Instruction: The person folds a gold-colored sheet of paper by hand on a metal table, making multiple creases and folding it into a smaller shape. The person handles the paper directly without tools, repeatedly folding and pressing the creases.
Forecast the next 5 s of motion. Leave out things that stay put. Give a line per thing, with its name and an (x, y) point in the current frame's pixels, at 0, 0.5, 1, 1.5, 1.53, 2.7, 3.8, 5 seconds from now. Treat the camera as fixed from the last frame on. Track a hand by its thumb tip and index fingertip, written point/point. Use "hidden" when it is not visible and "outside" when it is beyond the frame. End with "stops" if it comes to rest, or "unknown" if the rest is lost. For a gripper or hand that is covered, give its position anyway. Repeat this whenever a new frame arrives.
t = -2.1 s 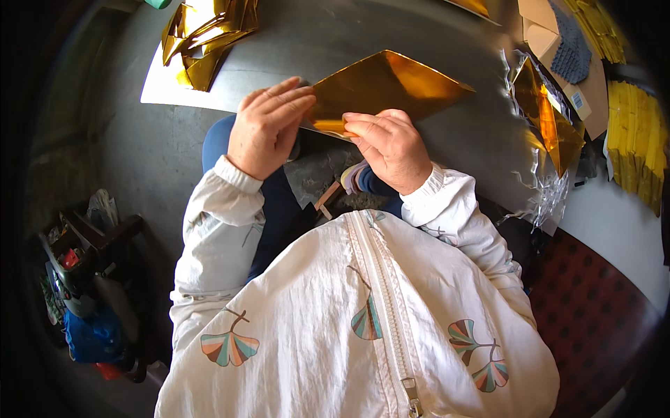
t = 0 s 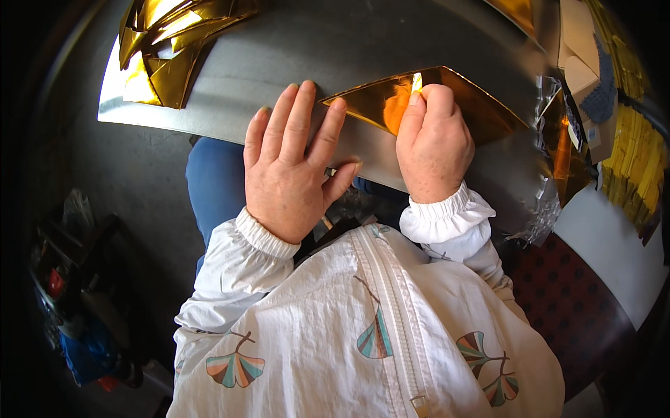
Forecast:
gold foil paper sheet: (421, 104) (423, 102) (424, 102) (423, 102) (424, 102) (445, 96) (432, 188) (429, 143)
left hand: (348, 161)/(340, 100) (359, 162)/(335, 98) (359, 161)/(335, 99) (383, 176)/(360, 105) (384, 177)/(360, 104) (368, 162)/(361, 92) (392, 181)/(398, 163) (410, 184)/(424, 146)
right hand: (411, 95)/(424, 99) (413, 93)/(421, 95) (411, 90)/(425, 98) (411, 90)/(421, 94) (411, 90)/(421, 94) (386, 155)/(408, 115) (472, 210)/(469, 198) (427, 190)/(450, 149)

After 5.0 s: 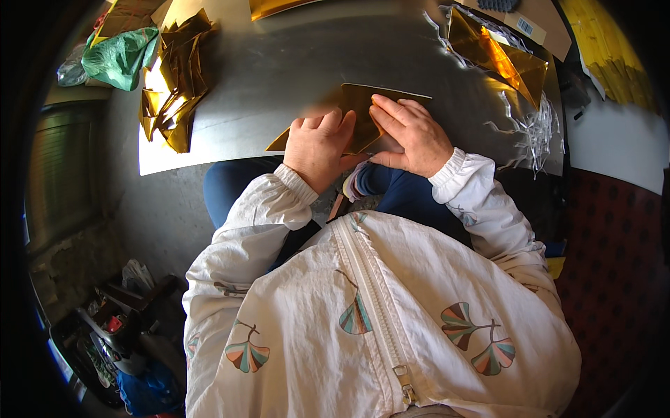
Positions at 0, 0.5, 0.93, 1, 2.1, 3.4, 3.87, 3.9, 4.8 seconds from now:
gold foil paper sheet: (356, 115) (349, 104) (347, 105) (346, 105) (335, 116) (336, 114) (338, 113) (339, 113) (345, 107)
left hand: (360, 154)/(351, 119) (342, 111)/(332, 117) (323, 105)/(318, 108) (320, 105)/(315, 106) (325, 109)/(317, 115) (319, 107)/(313, 114) (325, 112)/(318, 104) (327, 114)/(321, 102) (366, 160)/(349, 102)
right hand: (381, 155)/(376, 111) (386, 103)/(390, 102) (377, 97)/(385, 100) (377, 97)/(384, 99) (346, 104)/(357, 103) (356, 88)/(368, 89) (356, 88)/(367, 90) (357, 87)/(367, 90) (379, 75)/(396, 73)

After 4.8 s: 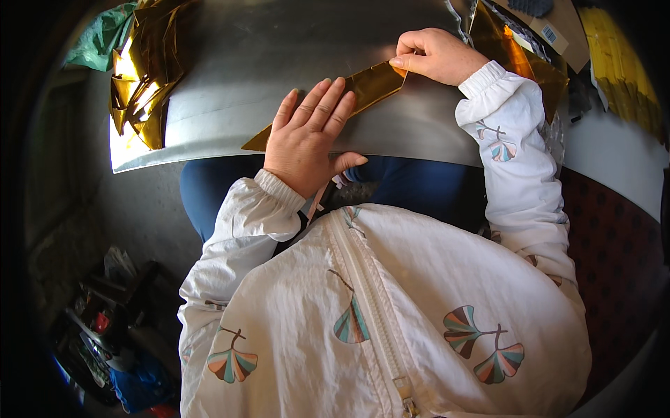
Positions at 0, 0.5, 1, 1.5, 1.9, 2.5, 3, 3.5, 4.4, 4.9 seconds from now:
gold foil paper sheet: (345, 96) (349, 93) (347, 91) (338, 93) (318, 92) (322, 80) (321, 76) (316, 79) (312, 84) (312, 74)
left hand: (365, 158)/(351, 92) (366, 159)/(348, 91) (363, 159)/(346, 89) (350, 156)/(339, 91) (310, 166)/(307, 126) (323, 175)/(319, 123) (316, 137)/(316, 124) (320, 144)/(319, 128) (314, 134)/(308, 128) (314, 129)/(308, 125)
right hand: (388, 63)/(406, 62) (388, 95)/(394, 73) (353, 135)/(366, 81) (336, 137)/(351, 76) (331, 98)/(321, 56) (337, 144)/(325, 125) (341, 130)/(337, 125) (336, 138)/(339, 131) (349, 136)/(353, 117) (339, 126)/(347, 120)

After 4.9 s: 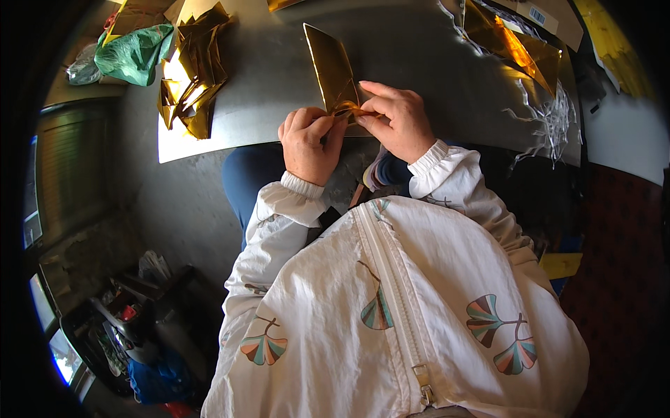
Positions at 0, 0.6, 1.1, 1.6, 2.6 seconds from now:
left hand: (340, 121)/(334, 118) (325, 93)/(323, 91) (334, 111)/(323, 101) (325, 104)/(319, 107) (337, 120)/(337, 125)

